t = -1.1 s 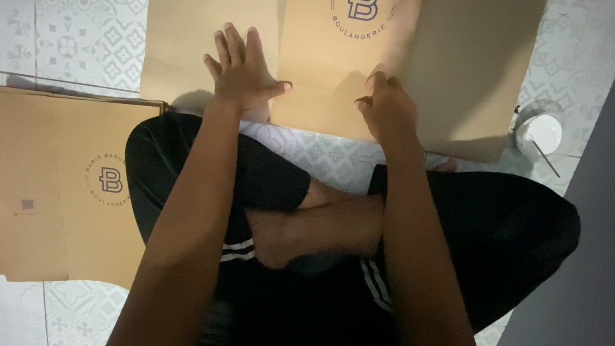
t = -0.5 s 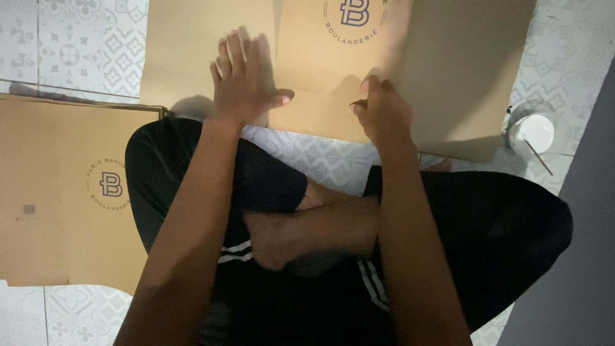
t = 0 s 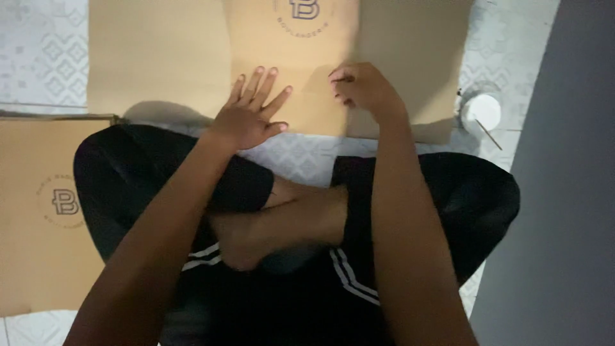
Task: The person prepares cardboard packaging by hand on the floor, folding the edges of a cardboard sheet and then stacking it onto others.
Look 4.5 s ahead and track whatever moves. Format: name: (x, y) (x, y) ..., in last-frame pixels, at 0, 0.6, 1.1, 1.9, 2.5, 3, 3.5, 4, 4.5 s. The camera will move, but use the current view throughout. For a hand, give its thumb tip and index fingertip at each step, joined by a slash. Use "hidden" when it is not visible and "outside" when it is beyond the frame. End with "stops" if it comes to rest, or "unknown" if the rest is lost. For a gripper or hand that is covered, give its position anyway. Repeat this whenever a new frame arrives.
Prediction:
brown cardboard sheet with Paris Baguette logo: (267, 37) (275, 23) (277, 25) (272, 17) (274, 19) (273, 21) (274, 20) (274, 16) (274, 25)
right hand: (335, 84)/(332, 83) (349, 99)/(346, 94) (352, 144)/(350, 138) (359, 30)/(359, 28) outside outside outside (364, 27)/(368, 21) (357, 79)/(355, 79)

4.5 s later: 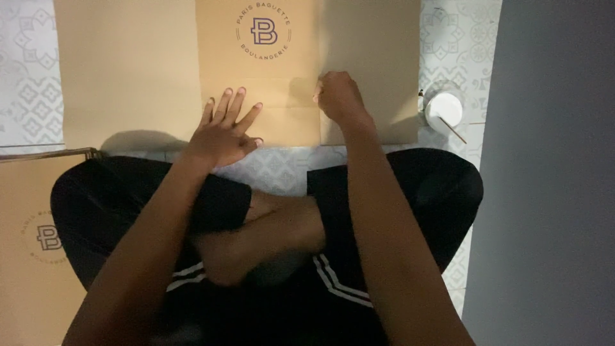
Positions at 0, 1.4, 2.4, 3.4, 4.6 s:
brown cardboard sheet with Paris Baguette logo: (234, 52) (243, 49) (245, 53) (246, 33) (249, 34)
left hand: (261, 142)/(258, 105) (264, 136)/(265, 99) (214, 116)/(199, 112) (276, 118)/(276, 81) (278, 117)/(276, 80)
right hand: (321, 93)/(319, 94) (325, 128)/(321, 127) (273, 124)/(289, 102) (309, 80)/(300, 89) outside

